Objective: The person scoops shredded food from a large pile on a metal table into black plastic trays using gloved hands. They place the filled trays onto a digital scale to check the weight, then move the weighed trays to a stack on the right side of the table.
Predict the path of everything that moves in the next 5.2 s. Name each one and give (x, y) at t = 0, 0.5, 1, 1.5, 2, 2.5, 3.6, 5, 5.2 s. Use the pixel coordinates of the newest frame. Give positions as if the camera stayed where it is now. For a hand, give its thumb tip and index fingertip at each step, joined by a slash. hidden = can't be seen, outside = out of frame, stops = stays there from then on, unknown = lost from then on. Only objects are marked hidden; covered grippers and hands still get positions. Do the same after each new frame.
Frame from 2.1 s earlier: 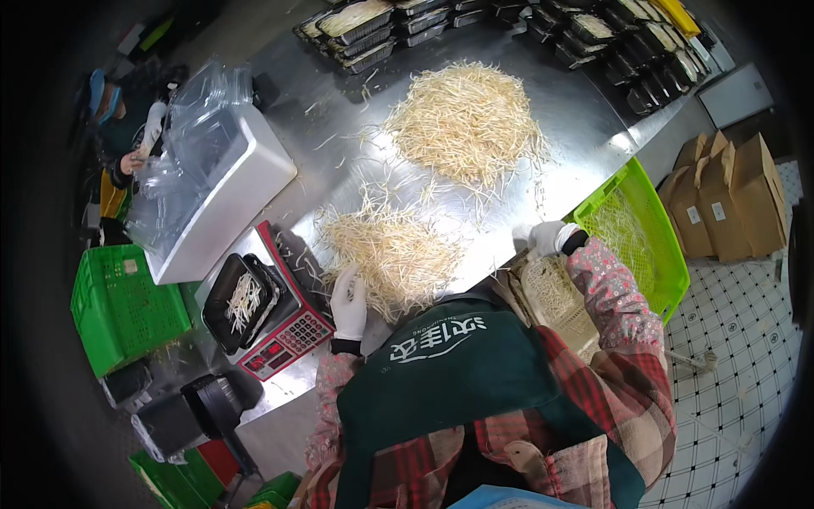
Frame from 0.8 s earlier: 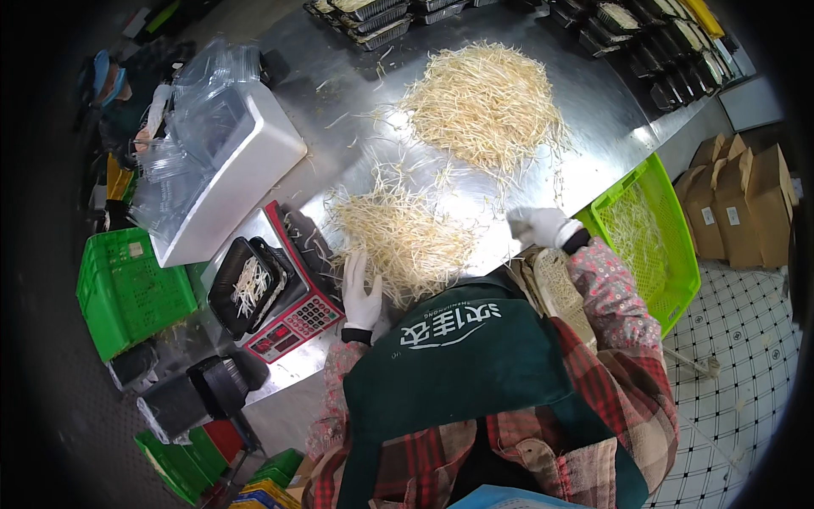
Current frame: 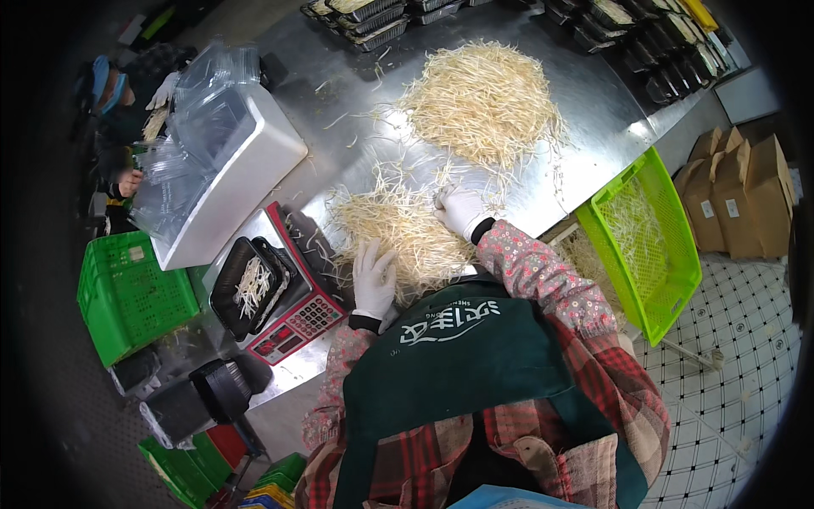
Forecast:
small bunch of pale sprouts: (402, 237) (402, 237) (402, 237) (397, 231) (388, 233) (389, 231) (397, 224) (399, 209) (398, 209)
left hand: (392, 268)/(393, 253) (382, 273)/(378, 255) (391, 303)/(370, 269) (395, 314)/(366, 277) (395, 310)/(363, 278) (394, 311)/(371, 284) (391, 309)/(372, 285) (368, 273)/(362, 260) (376, 280)/(375, 265)
right hand: (438, 212)/(443, 207) (459, 204)/(463, 204) (501, 242)/(507, 211) (469, 221)/(471, 199) (424, 206)/(421, 176) (420, 230)/(424, 227) (555, 258)/(558, 245) (459, 194)/(452, 169) (457, 175)/(451, 151)

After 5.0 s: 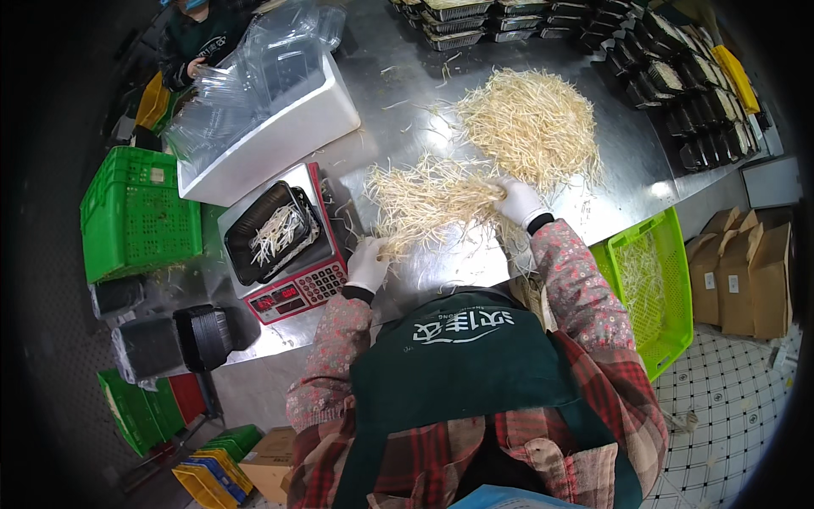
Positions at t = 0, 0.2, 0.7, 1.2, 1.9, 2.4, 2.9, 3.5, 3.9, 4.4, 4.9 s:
small bunch of pale sprouts: (434, 202) (437, 200) (432, 204) (433, 211) (432, 210) (431, 208) (417, 215) (419, 221) (419, 221) (429, 216) (434, 214)
left hand: (386, 257)/(384, 242) (397, 263)/(401, 247) (430, 239)/(431, 221) (417, 269)/(419, 253) (414, 269)/(414, 252) (419, 231)/(418, 205) (401, 266)/(398, 248) (398, 289)/(387, 266) (406, 300)/(390, 268) stops
right hand: (493, 203)/(492, 178) (500, 183)/(498, 160) (460, 216)/(446, 208) (478, 199)/(473, 186) (494, 210)/(496, 207) (442, 213)/(438, 208) (429, 214)/(427, 194) (541, 261)/(540, 253) (528, 224)/(542, 226) (508, 184)/(508, 158) (502, 186)/(500, 171)

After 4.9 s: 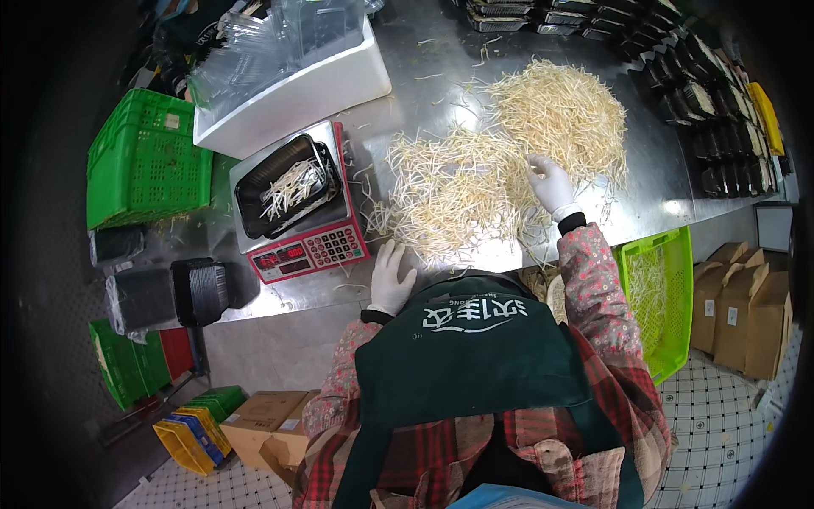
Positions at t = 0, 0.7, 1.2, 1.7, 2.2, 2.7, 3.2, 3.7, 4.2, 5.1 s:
left hand: (413, 271)/(402, 245) (407, 277)/(399, 255) (427, 269)/(416, 231) (434, 226)/(435, 202) (411, 237)/(405, 207) (412, 236)/(413, 209) (416, 256)/(396, 210) (430, 234)/(423, 189) (413, 235)/(415, 218) (422, 213)/(422, 200)
right hand: (528, 173)/(527, 159) (411, 205)/(412, 199) (563, 264)/(565, 247) (487, 206)/(482, 188) (532, 204)/(543, 180) (540, 177)/(544, 160) (524, 200)/(536, 173) (465, 214)/(453, 174) (513, 173)/(518, 164) (496, 192)/(494, 182)

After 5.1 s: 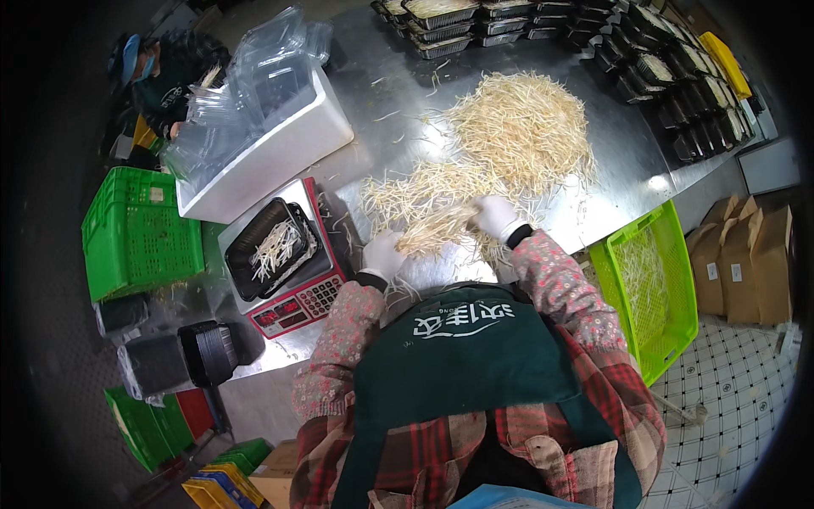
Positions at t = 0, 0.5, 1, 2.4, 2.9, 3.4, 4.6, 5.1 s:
black plastic tray with a few sprouts: (267, 248) (267, 248) (267, 248) (247, 335) (238, 335) stops
black plastic tray filled with sprouts: (303, 249) (303, 249) (303, 249) (303, 249) (303, 249) (289, 242) (283, 251) (283, 251)
small bunch of pale sprouts: (435, 216) (432, 214) (423, 209) (302, 234) (286, 269) (286, 269) (394, 212) (441, 208)
left hand: (405, 250)/(403, 237) (403, 263)/(403, 237) (292, 284)/(239, 270) (268, 345)/(257, 348) (251, 349)/(231, 357) (279, 260)/(271, 244) (252, 234)/(247, 232) (238, 241)/(236, 241)
right hand: (472, 216)/(468, 207) (467, 222)/(469, 197) (444, 242)/(439, 200) (317, 187)/(308, 147) (304, 217)/(283, 195) (293, 263)/(279, 245) (390, 179)/(387, 179) (477, 158)/(470, 155)

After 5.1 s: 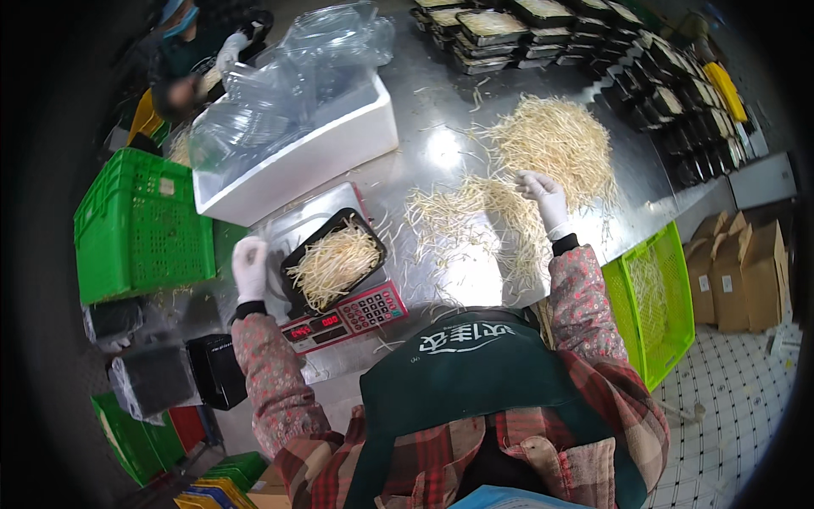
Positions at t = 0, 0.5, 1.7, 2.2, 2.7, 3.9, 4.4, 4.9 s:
left hand: (266, 247)/(263, 248) (334, 277)/(313, 246) (447, 257)/(425, 219) (468, 263)/(463, 208) (444, 260)/(439, 242) (466, 252)/(467, 233) (464, 265)/(465, 244) (448, 280)/(444, 267)
right hand: (526, 177)/(517, 174) (576, 231)/(592, 220) (502, 194)/(505, 167) (518, 250)/(509, 191) (534, 226)/(532, 204) (512, 243)/(508, 223) (511, 240)/(508, 209) (492, 243)/(493, 217)

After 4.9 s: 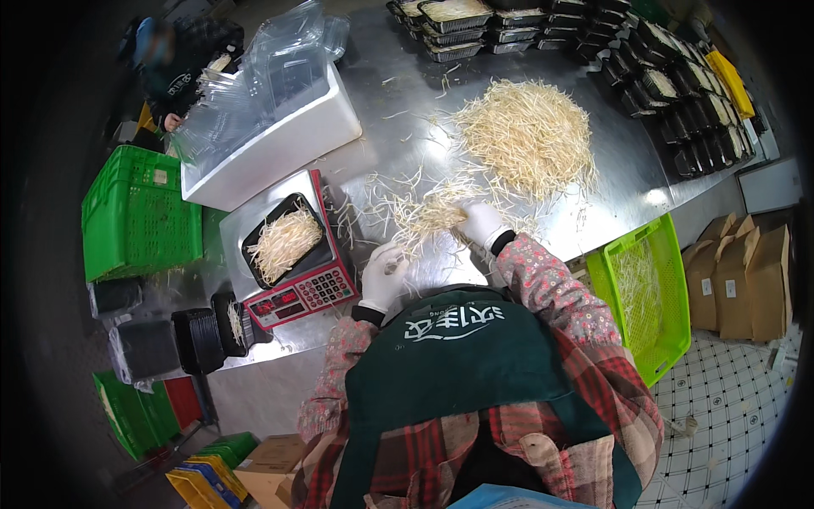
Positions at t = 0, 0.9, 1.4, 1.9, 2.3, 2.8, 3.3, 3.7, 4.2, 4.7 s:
small bunch of pale sprouts: (430, 215) (259, 241) (385, 214) (385, 214) (385, 214) (385, 214) (388, 219) (427, 210) (471, 198) (465, 198)
left hand: (404, 264)/(400, 251) (238, 291)/(227, 281) (262, 250)/(243, 235) (305, 259)/(261, 230) (303, 247)/(279, 219) (222, 285)/(214, 272) (314, 337)/(286, 338) (410, 313)/(383, 281) (441, 234)/(437, 180) (399, 232)/(397, 218)
right hand: (454, 229)/(457, 202) (292, 234)/(271, 211) (288, 256)/(277, 229) (299, 204)/(297, 176) (279, 242)/(282, 210) (362, 214)/(364, 178) (434, 244)/(431, 233) (437, 277)/(415, 260) (475, 250)/(489, 197) (502, 213)/(502, 194)

